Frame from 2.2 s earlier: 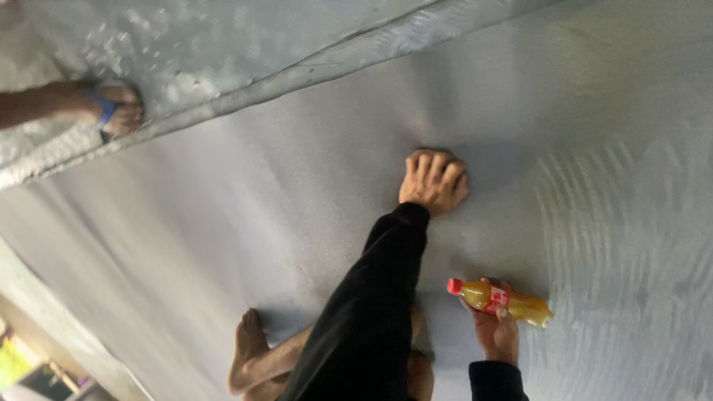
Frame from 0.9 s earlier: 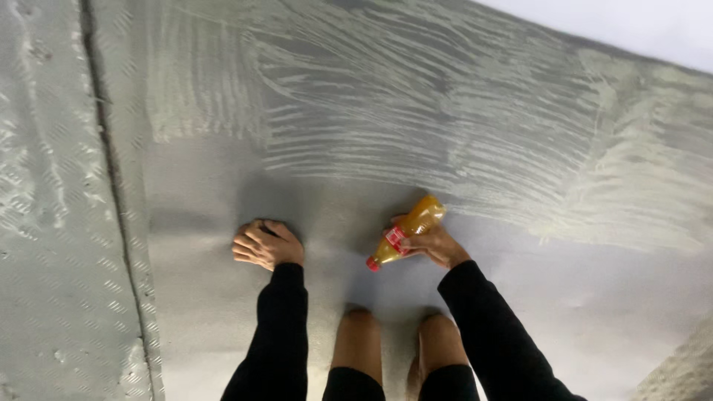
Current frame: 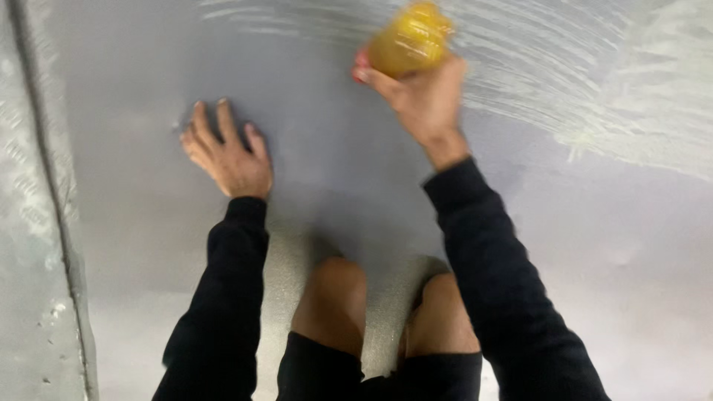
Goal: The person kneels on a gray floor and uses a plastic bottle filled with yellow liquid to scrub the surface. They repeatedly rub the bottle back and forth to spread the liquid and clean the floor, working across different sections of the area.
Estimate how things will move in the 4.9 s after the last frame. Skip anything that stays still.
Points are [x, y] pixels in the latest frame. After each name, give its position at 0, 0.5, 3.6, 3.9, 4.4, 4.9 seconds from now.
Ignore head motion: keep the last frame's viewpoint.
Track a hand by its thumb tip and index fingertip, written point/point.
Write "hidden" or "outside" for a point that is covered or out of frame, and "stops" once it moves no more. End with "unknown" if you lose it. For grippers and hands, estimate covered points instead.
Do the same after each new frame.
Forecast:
plastic bottle of yellow liquid with red cap and label: [405, 45] [558, 107] [407, 95] [227, 24] [263, 46] [374, 105]
left hand: [249, 134]/[224, 112] [255, 129]/[232, 105] [262, 132]/[243, 104] [264, 130]/[238, 104] [263, 127]/[231, 102] [265, 130]/[230, 102]
right hand: [364, 79]/[376, 61] [509, 97]/[529, 90] [359, 84]/[371, 74] [218, 51]/[230, 39] [254, 28]/[243, 34] [365, 126]/[372, 106]

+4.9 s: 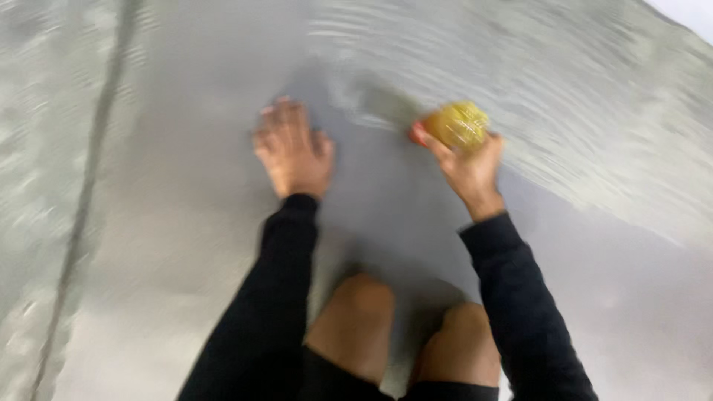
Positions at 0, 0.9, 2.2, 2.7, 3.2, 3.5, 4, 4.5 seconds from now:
plastic bottle of yellow liquid with red cap and label: [451, 126] [531, 164] [630, 262] [398, 156] [487, 179] [387, 153] [454, 174] [619, 263]
left hand: [321, 136]/[297, 104] [313, 134]/[289, 106] [300, 134]/[281, 107] [259, 186]/[253, 173] [248, 200]/[241, 188] [254, 201]/[246, 188] [256, 201]/[248, 187] [257, 196]/[249, 183]
right hand: [442, 141]/[445, 127] [532, 162]/[508, 146] [620, 256]/[615, 247] [394, 185]/[410, 155] [487, 192]/[484, 179] [388, 174]/[409, 138] [467, 193]/[467, 177] [604, 252]/[593, 241]

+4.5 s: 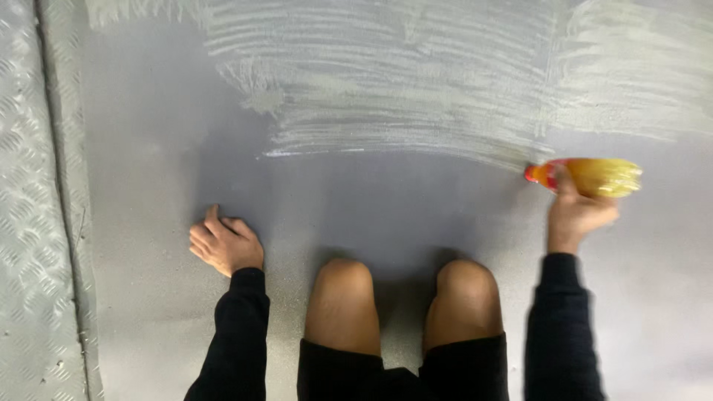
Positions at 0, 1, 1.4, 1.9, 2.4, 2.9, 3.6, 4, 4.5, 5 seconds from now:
plastic bottle of yellow liquid with red cap and label: [585, 177] [354, 128] [304, 143] [317, 165] [333, 165] [328, 165] outside outside [111, 104] outside
left hand: [226, 223]/[214, 214] [247, 232]/[232, 219] [249, 229]/[233, 218] [244, 231]/[227, 220] [224, 170]/[211, 165] [187, 181]/[164, 168] [185, 181]/[169, 171] [190, 186]/[173, 175] [183, 182]/[166, 172] [184, 185]/[168, 176]
right hand: [566, 171]/[554, 163] [346, 137]/[347, 118] [303, 149]/[302, 133] [310, 165]/[315, 154] [345, 147]/[338, 147] [319, 158]/[323, 139] outside [37, 43]/[47, 35] [80, 44]/[92, 44] outside/[126, 12]

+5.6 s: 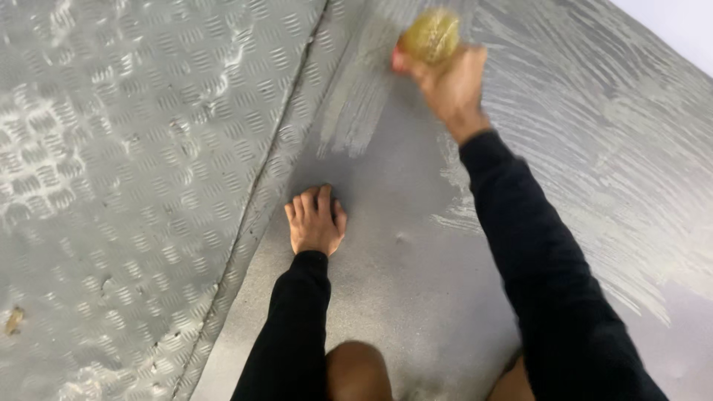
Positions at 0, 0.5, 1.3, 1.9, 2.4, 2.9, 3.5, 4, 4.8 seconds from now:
plastic bottle of yellow liquid with red cap and label: [427, 40] [398, 160] [436, 138] [434, 207] [457, 206] [485, 155] [503, 253] [494, 290] [474, 241]
left hand: [336, 203]/[325, 188] [338, 200]/[326, 184] [336, 200]/[324, 184] [335, 202]/[325, 186] [337, 205]/[326, 189] [336, 200]/[324, 184] [323, 195]/[311, 180] [333, 191]/[321, 176] [325, 227]/[319, 203]
right hand: [432, 84]/[401, 85] [452, 97]/[401, 101] [488, 99]/[435, 98] [506, 142]/[453, 139] [495, 172]/[449, 164] [509, 179]/[474, 161] [514, 259]/[508, 232] [486, 294]/[487, 269] [457, 252]/[467, 226]

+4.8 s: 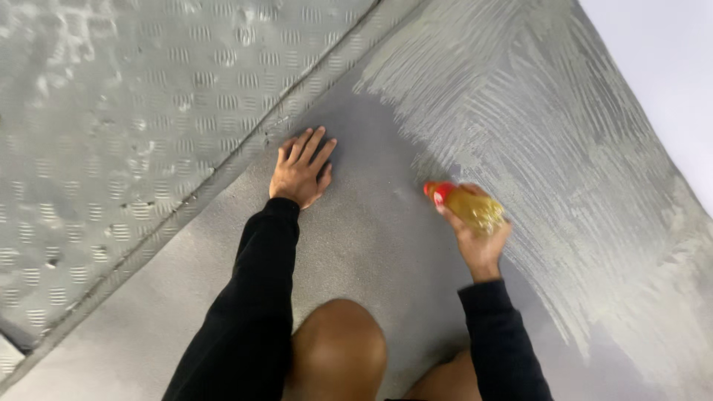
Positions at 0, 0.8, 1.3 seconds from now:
plastic bottle of yellow liquid with red cap and label: [465, 205] [472, 178] [381, 96]
right hand: [447, 209]/[461, 192] [443, 177]/[458, 160] [374, 79]/[372, 69]

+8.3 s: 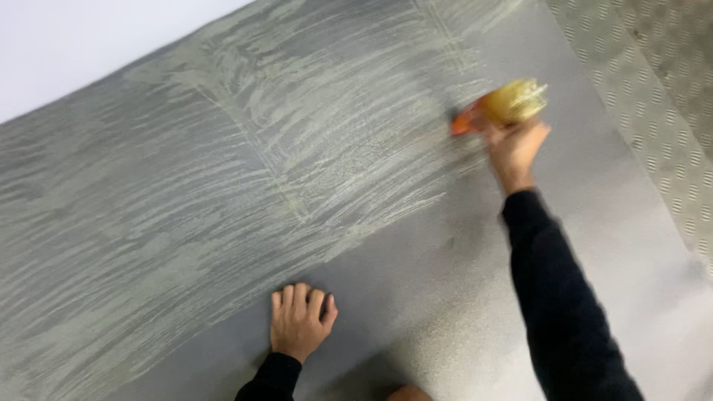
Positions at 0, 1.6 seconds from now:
plastic bottle of yellow liquid with red cap and label: [500, 107] [513, 181]
right hand: [482, 109]/[495, 99] [490, 178]/[500, 196]

